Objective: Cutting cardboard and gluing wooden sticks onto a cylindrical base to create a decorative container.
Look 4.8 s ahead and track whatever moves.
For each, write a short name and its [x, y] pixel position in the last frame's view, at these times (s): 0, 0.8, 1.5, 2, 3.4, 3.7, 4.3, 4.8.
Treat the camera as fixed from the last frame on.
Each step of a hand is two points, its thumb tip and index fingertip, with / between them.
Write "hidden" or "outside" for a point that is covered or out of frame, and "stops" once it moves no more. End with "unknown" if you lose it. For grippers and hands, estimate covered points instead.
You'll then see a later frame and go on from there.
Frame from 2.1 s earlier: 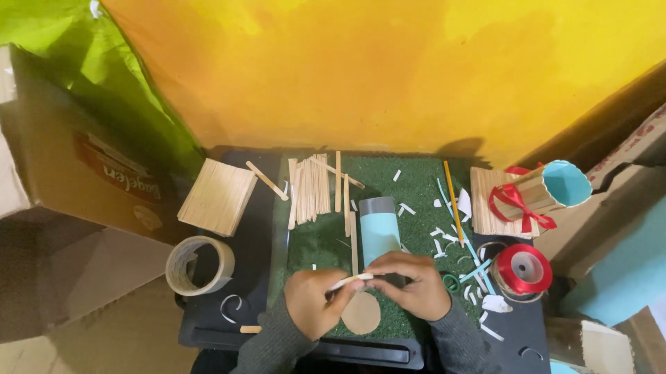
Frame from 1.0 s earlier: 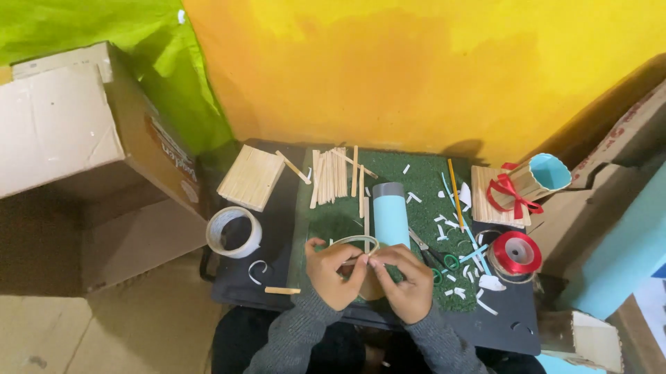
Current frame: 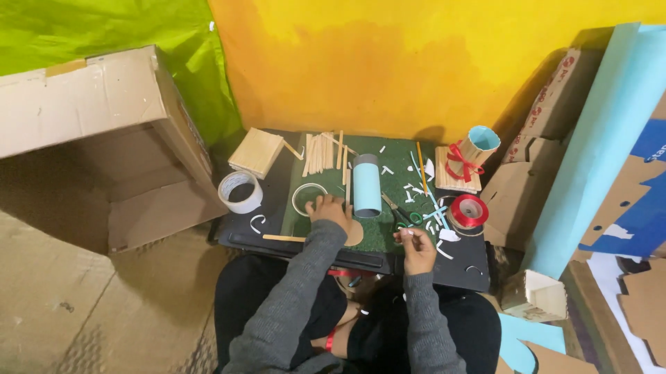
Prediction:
wooden craft stick: [348, 191] [356, 246] [352, 259] [351, 261] [352, 260] [356, 261] stops
left hand: [348, 206]/[343, 204] [346, 266]/[346, 262] [340, 277]/[340, 272] [338, 277]/[340, 274] [336, 273]/[339, 272] [333, 273]/[340, 273] [334, 285]/[340, 276] [336, 282]/[339, 272]
right hand: [403, 230]/[404, 230] [351, 273]/[350, 274] [337, 278]/[338, 282] [335, 277]/[337, 280] [333, 277]/[339, 278] [335, 276]/[341, 278] [337, 279]/[347, 281] [347, 274]/[358, 270]

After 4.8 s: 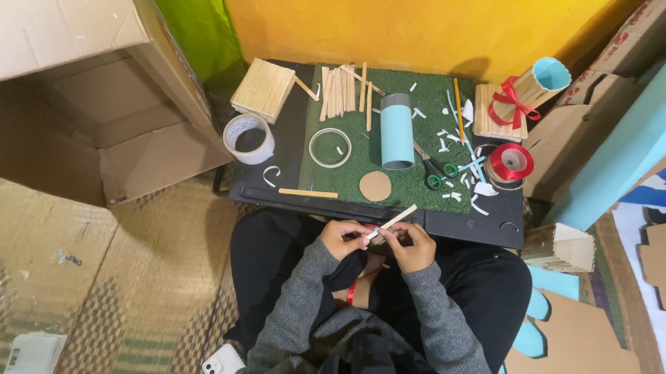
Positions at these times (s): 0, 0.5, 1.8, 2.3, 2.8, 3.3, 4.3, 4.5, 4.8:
left hand: [367, 243]/[370, 232] [369, 238]/[375, 235] [374, 231]/[378, 228] [372, 233]/[376, 227] [371, 232]/[377, 226] [373, 233]/[379, 228] [375, 233]/[380, 226] [373, 232]/[376, 227] [365, 227]/[366, 220]
right hand: [379, 234]/[392, 230] [394, 227]/[415, 225] [378, 235]/[381, 230] [378, 234]/[379, 232] [381, 234]/[383, 230] [382, 231]/[384, 233] [384, 231]/[385, 232] [394, 229]/[394, 229] [432, 217]/[432, 216]

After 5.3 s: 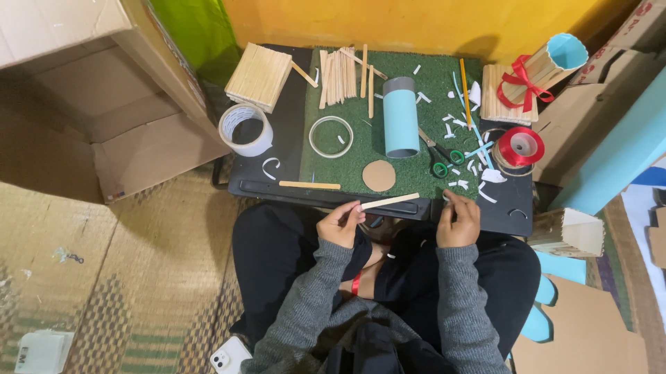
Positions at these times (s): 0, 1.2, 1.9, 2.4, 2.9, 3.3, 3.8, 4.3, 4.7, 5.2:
thin white tape roll: [331, 137] [331, 137] [367, 188] [387, 221] [382, 223] [387, 239] [389, 243] [387, 250] [380, 253] [388, 250]
left hand: [359, 209]/[358, 202] [311, 156]/[317, 135] [388, 224]/[380, 202] [395, 259]/[393, 206] [385, 253]/[381, 209] [387, 269]/[389, 219] [380, 251]/[383, 217] [368, 237]/[380, 237] [384, 292]/[399, 248] [382, 285]/[405, 263]
right hand: [450, 204]/[444, 192] [451, 180]/[453, 175] [408, 218]/[412, 214] [403, 234]/[412, 221] [377, 260]/[377, 252] [380, 268]/[386, 261] [388, 278]/[395, 259] [385, 287]/[385, 278] [380, 284]/[375, 263] [416, 271]/[411, 261]

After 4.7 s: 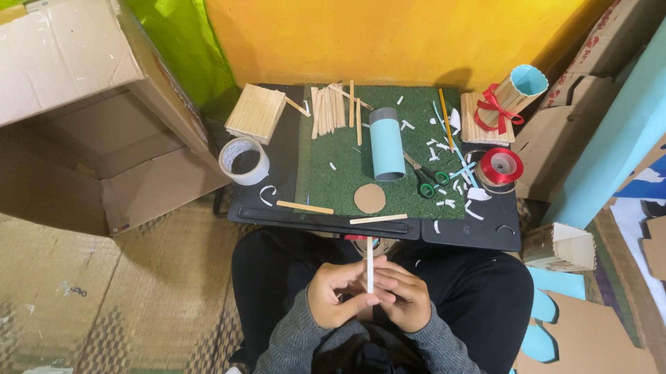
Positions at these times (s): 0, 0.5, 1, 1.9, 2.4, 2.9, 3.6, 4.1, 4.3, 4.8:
thin white tape roll: [369, 266] [375, 261] [385, 263] [378, 259] [380, 257] [375, 256] [367, 264] [326, 185] [326, 172] [326, 171]
left hand: [374, 302]/[385, 258] [373, 296]/[392, 273] [370, 291]/[390, 289] [368, 290]/[386, 289] [370, 292]/[386, 292] [379, 280]/[385, 273] [373, 277]/[374, 279] [334, 214]/[336, 203] [331, 192]/[338, 176] [371, 222]/[361, 218]
right hand: [373, 298]/[366, 277] [405, 282]/[399, 273] [402, 292]/[409, 270] [397, 286]/[399, 281] [398, 281]/[402, 278] [389, 277]/[396, 262] [378, 284]/[390, 292] [433, 257]/[462, 240] [432, 252]/[454, 230] [426, 246]/[442, 234]

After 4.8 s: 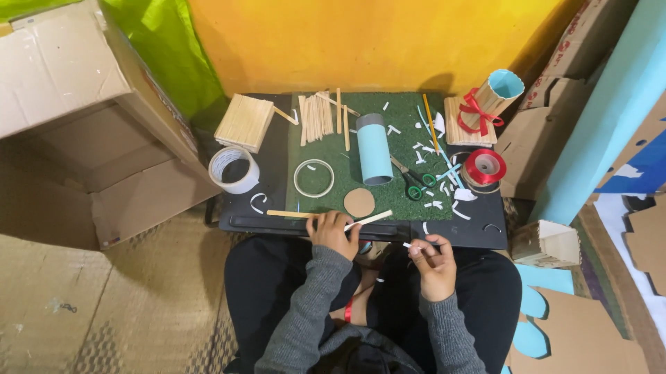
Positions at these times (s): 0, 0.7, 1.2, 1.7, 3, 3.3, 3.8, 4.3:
wooden craft stick: [366, 220] [387, 259] [381, 272] [381, 272] [386, 275] [390, 272] [381, 268] [380, 277]
left hand: [359, 228]/[349, 224] [368, 273]/[383, 258] [369, 281]/[386, 268] [368, 282]/[385, 269] [368, 283]/[383, 271] [377, 293]/[381, 265] [368, 273]/[371, 268] [380, 289]/[386, 269]
right hand: [413, 249]/[428, 237] [409, 269]/[422, 259] [407, 272]/[417, 265] [407, 270]/[419, 266] [417, 271]/[415, 263] [424, 264]/[425, 257] [415, 268]/[418, 260] [397, 276]/[398, 270]

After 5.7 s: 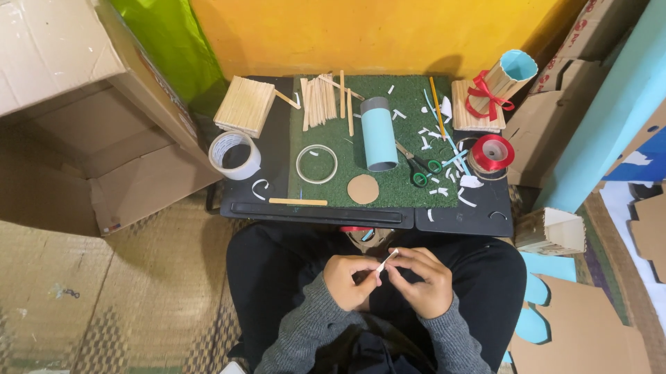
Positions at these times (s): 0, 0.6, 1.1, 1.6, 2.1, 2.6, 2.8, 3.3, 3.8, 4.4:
wooden craft stick: [384, 263] [387, 270] [384, 266] [377, 275] [379, 278] [376, 281] [374, 279] [373, 282] [373, 277] [380, 264]
left hand: [373, 278]/[381, 276] [376, 282]/[385, 281] [372, 278]/[382, 274] [368, 284]/[376, 285] [370, 286]/[379, 287] [368, 288]/[376, 292] [365, 286]/[372, 289] [365, 287]/[372, 290] [368, 285]/[373, 288] [372, 275]/[381, 270]
right hand: [391, 272]/[391, 263] [398, 258]/[401, 250] [387, 273]/[387, 265] [387, 280]/[385, 271] [388, 282]/[386, 272] [385, 284]/[384, 277] [383, 281]/[382, 273] [381, 286]/[380, 277] [379, 268]/[381, 273] [391, 263]/[392, 262]

